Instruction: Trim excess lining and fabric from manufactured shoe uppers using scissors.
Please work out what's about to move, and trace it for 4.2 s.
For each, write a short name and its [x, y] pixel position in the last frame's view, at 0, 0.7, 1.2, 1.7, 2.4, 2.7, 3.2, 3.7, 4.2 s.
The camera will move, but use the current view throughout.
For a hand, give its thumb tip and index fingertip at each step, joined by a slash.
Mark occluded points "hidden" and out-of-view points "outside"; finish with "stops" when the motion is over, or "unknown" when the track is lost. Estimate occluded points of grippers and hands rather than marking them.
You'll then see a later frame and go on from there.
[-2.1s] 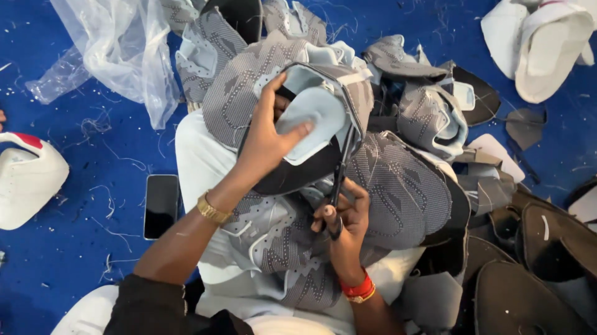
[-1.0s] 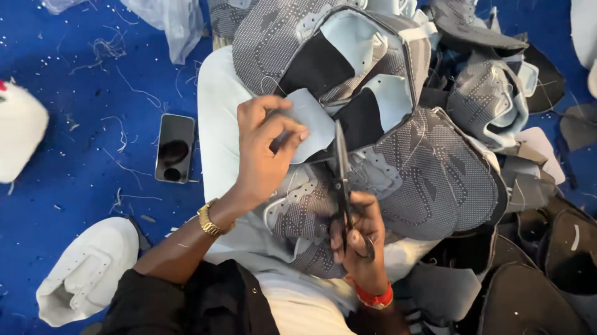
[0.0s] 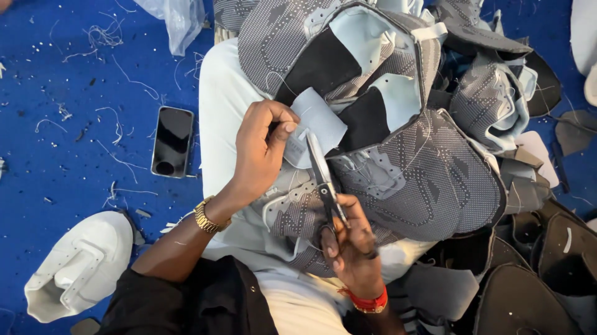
black-handled scissors: [326, 193] [338, 196] [332, 197] [325, 196] [365, 194] [356, 179] [363, 179] [362, 178] [381, 185]
grey knit shoe upper: [359, 84] [361, 83] [357, 79] [358, 79] [375, 74] [380, 76] [371, 62] [367, 63] [382, 62]
left hand: [295, 121]/[288, 124] [304, 140]/[300, 115] [294, 134]/[291, 129] [294, 135]/[292, 132] [329, 131]/[334, 104] [333, 137]/[337, 111] [343, 141]/[340, 112] [341, 144]/[338, 113] [331, 92]/[338, 76]
right hand: [358, 226]/[338, 198] [365, 240]/[345, 200] [361, 238]/[338, 202] [341, 241]/[329, 204] [336, 228]/[381, 193] [329, 214]/[367, 182] [342, 216]/[378, 188] [349, 217]/[375, 186] [353, 208]/[389, 190]

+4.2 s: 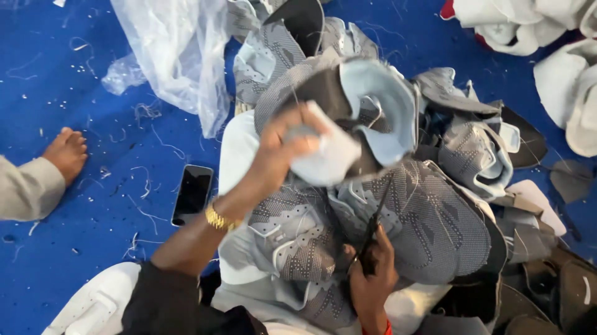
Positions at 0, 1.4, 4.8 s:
black-handled scissors: [373, 225] [379, 249] hidden
grey knit shoe upper: [284, 97] [284, 97] [368, 113]
left hand: [314, 144]/[319, 133] [381, 216]/[427, 169] [337, 175]/[359, 141]
right hand: [350, 249]/[380, 229] [364, 262]/[395, 254] unknown

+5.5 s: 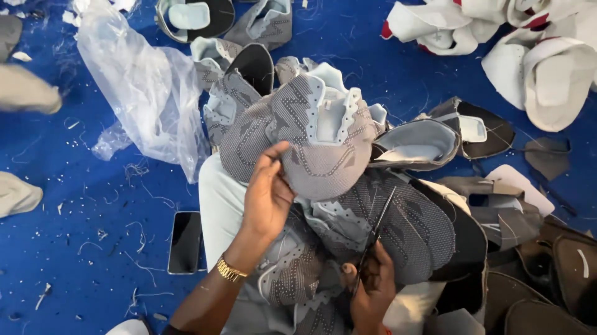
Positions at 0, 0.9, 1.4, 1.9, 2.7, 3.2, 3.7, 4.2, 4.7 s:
black-handled scissors: [372, 240] [366, 234] [350, 241] [355, 206] [334, 218] [320, 224] [323, 229] [324, 240] [317, 232]
grey knit shoe upper: [322, 135] [287, 94] [263, 115] [269, 126] [293, 163] [288, 159] [291, 154] [293, 162] [300, 152]
left hand: [277, 164]/[283, 148] [294, 144]/[294, 129] [273, 165]/[272, 163] [262, 188]/[262, 172] [261, 184]/[245, 160] [264, 188]/[229, 152] [297, 212]/[295, 185] [291, 208]/[286, 192] [285, 205]/[289, 190]
right hand: [350, 265]/[376, 242] [351, 262]/[375, 238] [393, 275]/[334, 230] [355, 233]/[348, 206] [323, 262]/[331, 225] [315, 263]/[320, 228] [330, 276]/[328, 235] [325, 283]/[326, 247] [338, 282]/[330, 241]

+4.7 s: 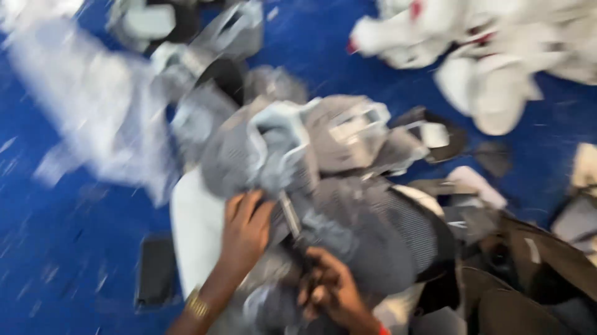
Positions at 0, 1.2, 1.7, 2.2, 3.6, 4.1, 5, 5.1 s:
black-handled scissors: [297, 242] [309, 256] [312, 275] [300, 246] [296, 248] [297, 247] [290, 241] [289, 243]
grey knit shoe upper: [278, 163] [271, 170] [279, 170] [281, 160] [269, 172] [262, 172] [255, 177] [256, 177]
left hand: [263, 216]/[268, 201] [270, 215]/[267, 197] [274, 212]/[272, 204] [262, 199]/[258, 197] [245, 194]/[244, 177] [229, 192]/[229, 192] [226, 206]/[181, 175] [238, 210]/[189, 174]
right hand: [321, 290]/[309, 249] [341, 289]/[314, 260] [347, 299]/[326, 264] [331, 271]/[301, 257] [320, 281]/[300, 251] [325, 278]/[302, 249] [299, 282]/[297, 245] [298, 281]/[297, 244]

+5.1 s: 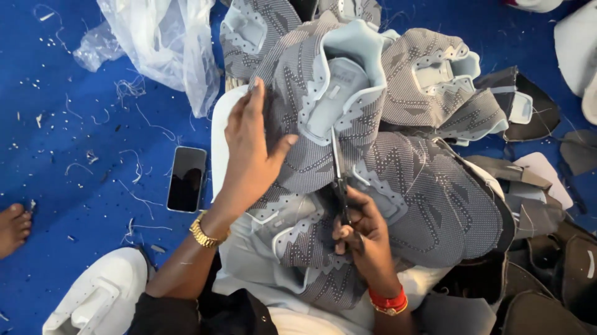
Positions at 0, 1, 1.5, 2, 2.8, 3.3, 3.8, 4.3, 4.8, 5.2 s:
black-handled scissors: [340, 186] [411, 198] [373, 211] [377, 201] [354, 206] [352, 199] [347, 186] [349, 188] [368, 188] [379, 173]
grey knit shoe upper: [326, 104] [446, 47] [386, 132] [381, 128] [370, 132] [367, 116] [368, 117] [377, 123] [371, 122] [378, 120]
left hand: [296, 137]/[253, 82] [381, 134]/[408, 105] [351, 176]/[373, 155] [345, 160]/[354, 156] [332, 138]/[333, 135] [324, 126]/[324, 126] [319, 132]/[326, 120] [322, 131]/[329, 125] [363, 114]/[365, 108] [362, 116]/[369, 111]
right hand: [341, 227]/[346, 189] [374, 223]/[405, 205] [350, 238]/[381, 209] [359, 234]/[382, 202] [375, 239]/[358, 205] [374, 234]/[357, 202] [375, 218]/[352, 192] [359, 224]/[351, 193] [365, 228]/[370, 195] [401, 201]/[380, 174]

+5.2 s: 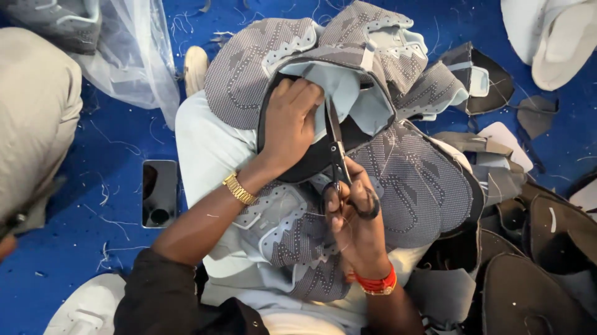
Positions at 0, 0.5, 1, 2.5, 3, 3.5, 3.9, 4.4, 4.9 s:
black-handled scissors: [338, 158] [341, 149] [340, 154] [353, 172] [367, 176] [358, 173] [355, 173] [364, 168] [361, 176]
grey knit shoe upper: [328, 107] [327, 106] [322, 109] [328, 125] [328, 131] [326, 128] [330, 129] stops
left hand: [313, 105]/[318, 99] [309, 102]/[317, 94] [274, 77]/[274, 88] [320, 85]/[322, 78] [322, 88]/[325, 82] [325, 90]/[327, 83] [327, 92]/[328, 84] [331, 100]/[322, 83] [340, 126]/[334, 117]
right hand: [361, 181]/[340, 160] [368, 179]/[344, 152] [349, 187]/[343, 161] [370, 211]/[360, 173] [395, 216]/[377, 177] [388, 215]/[368, 178] [370, 217]/[363, 179] [374, 217]/[366, 179] [370, 224]/[369, 185]

